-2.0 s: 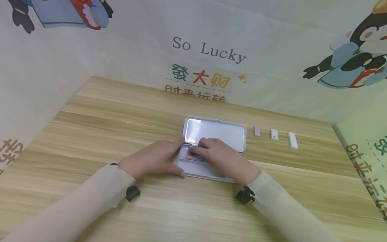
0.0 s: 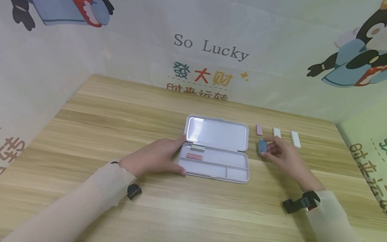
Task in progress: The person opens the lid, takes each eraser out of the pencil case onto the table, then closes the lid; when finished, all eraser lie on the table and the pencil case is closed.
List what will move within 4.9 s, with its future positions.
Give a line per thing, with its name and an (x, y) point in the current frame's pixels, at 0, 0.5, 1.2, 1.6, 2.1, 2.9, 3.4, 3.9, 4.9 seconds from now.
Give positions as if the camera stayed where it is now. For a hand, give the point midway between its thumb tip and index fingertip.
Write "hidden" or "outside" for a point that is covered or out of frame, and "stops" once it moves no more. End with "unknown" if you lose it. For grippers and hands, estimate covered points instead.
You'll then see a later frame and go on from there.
right hand: (252, 145) (252, 145) (253, 147) (253, 147) (244, 140) (188, 156) stops

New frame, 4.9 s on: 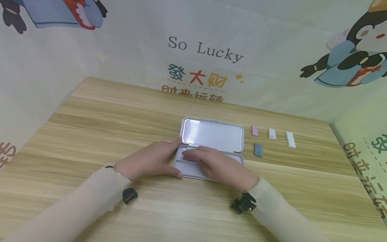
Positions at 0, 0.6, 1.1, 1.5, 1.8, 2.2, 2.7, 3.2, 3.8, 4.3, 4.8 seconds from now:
coral pink eraser: hidden (194, 156) (200, 154) (214, 151) (226, 150) (242, 150) (266, 151) (277, 154) stops
right hand: (185, 156) (187, 154) (195, 150) (209, 148) (220, 148) (236, 149) (258, 149) (268, 152) stops

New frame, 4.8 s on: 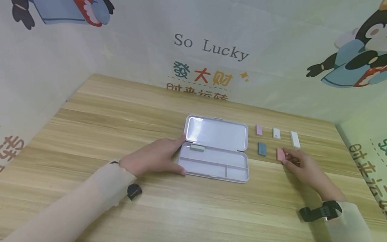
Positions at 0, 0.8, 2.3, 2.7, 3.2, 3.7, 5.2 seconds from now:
pale green eraser: (198, 147) (198, 147) hidden hidden hidden hidden (266, 150)
right hand: (271, 153) (270, 146) (192, 149) (190, 148) (193, 147) (196, 145) (256, 149)

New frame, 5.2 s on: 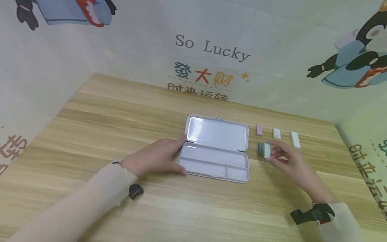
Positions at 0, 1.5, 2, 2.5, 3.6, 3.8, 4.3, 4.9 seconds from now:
pale green eraser: (267, 151) (300, 161) stops
right hand: (257, 149) (289, 159) (288, 159) (288, 159) (274, 142) (260, 138) (243, 129) (239, 129)

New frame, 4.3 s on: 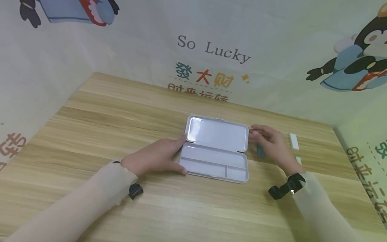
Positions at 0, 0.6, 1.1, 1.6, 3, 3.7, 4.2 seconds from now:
white pencil case with hinged lid: (215, 148) (215, 148) (216, 147) (217, 147) (214, 160) stops
left hand: (183, 150) (183, 149) (184, 150) (186, 150) (184, 153) (191, 153) (192, 154)
right hand: (243, 130) (239, 130) (239, 129) (244, 128) (226, 167) (224, 163) (224, 162)

